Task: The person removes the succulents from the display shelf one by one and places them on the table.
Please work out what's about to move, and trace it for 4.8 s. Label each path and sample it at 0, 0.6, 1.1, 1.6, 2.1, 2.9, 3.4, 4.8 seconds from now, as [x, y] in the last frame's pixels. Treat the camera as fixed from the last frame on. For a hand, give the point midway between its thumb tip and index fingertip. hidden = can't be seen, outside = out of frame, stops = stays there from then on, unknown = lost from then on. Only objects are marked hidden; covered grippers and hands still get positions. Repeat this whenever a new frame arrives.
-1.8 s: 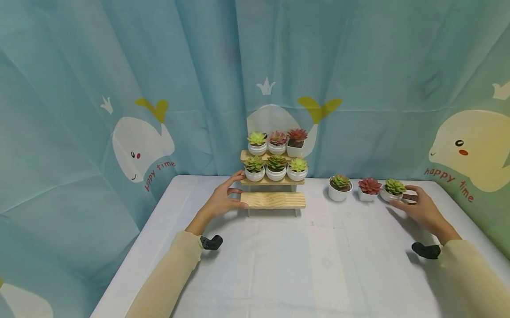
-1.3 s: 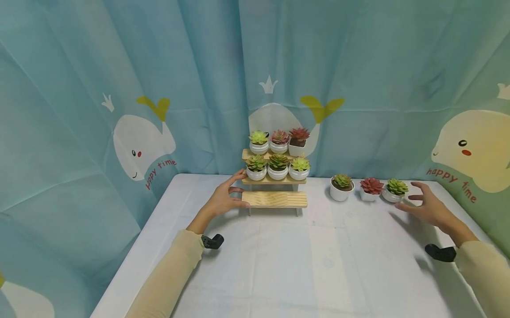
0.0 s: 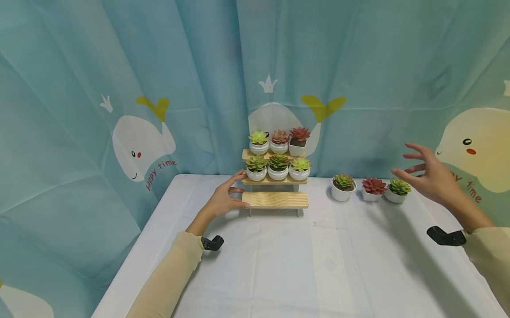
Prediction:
right hand: [401, 158] [385, 157] [352, 158] [327, 161] [310, 166] [302, 168] [301, 168] [306, 170]

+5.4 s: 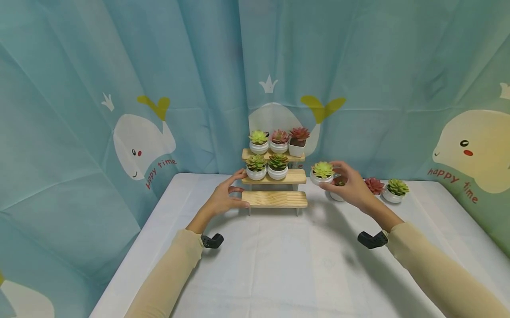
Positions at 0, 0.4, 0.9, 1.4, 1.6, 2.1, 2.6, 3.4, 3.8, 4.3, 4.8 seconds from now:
light green succulent in white pot: [322, 173] [333, 181] [348, 194] [350, 205] [349, 207] [346, 211] stops
right hand: [324, 174] [336, 182] [350, 195] [353, 206] [352, 208] [349, 213] [350, 213] [351, 214] [350, 214] [351, 214] [359, 208]

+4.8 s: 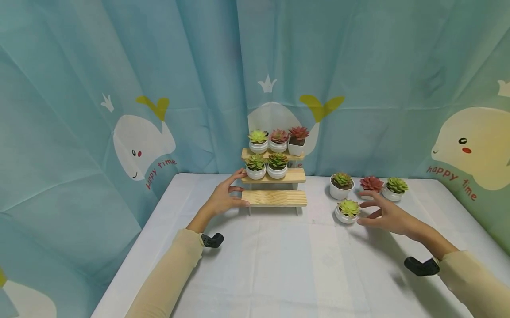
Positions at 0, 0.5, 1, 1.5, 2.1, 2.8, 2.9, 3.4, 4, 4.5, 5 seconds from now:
right hand: [358, 207] [366, 193] [367, 177] [362, 165] [339, 165] [300, 163] [296, 163] [285, 164] [279, 167] stops

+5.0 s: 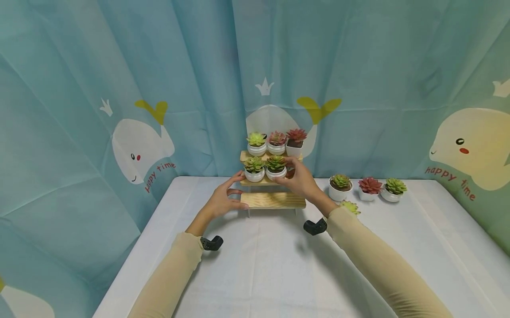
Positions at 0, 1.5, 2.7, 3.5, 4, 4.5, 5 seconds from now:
dark green succulent in white pot: [276, 169] [289, 169] [356, 186] [377, 196] [377, 204] [376, 208] [378, 209]
right hand: [278, 169] [291, 170] [361, 189] [380, 199] [381, 207] [380, 210] [381, 212]

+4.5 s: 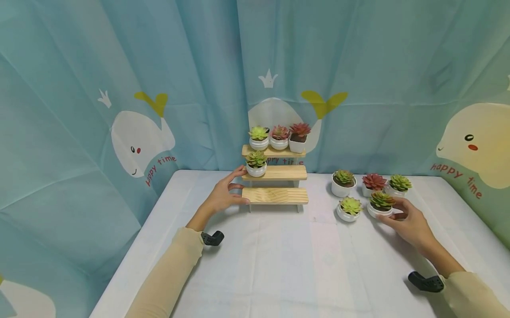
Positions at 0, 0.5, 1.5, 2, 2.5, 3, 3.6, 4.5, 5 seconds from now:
right hand: [384, 208] [384, 209] [385, 210] [388, 209] [395, 203] [400, 190] [379, 176] [322, 162] [295, 162]

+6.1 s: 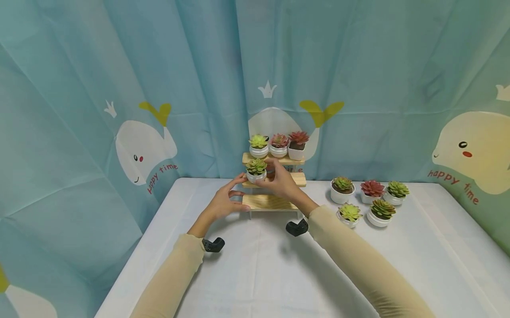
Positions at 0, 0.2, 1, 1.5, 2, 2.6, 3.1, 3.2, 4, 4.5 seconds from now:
olive green succulent in white pot: [256, 170] [256, 170] [256, 170] [257, 171] [260, 170] [268, 169] [281, 170] [285, 171] [317, 178] [349, 182]
right hand: [259, 171] [258, 172] [257, 172] [258, 172] [262, 171] [270, 170] [283, 171] [286, 171] [320, 178] [352, 182]

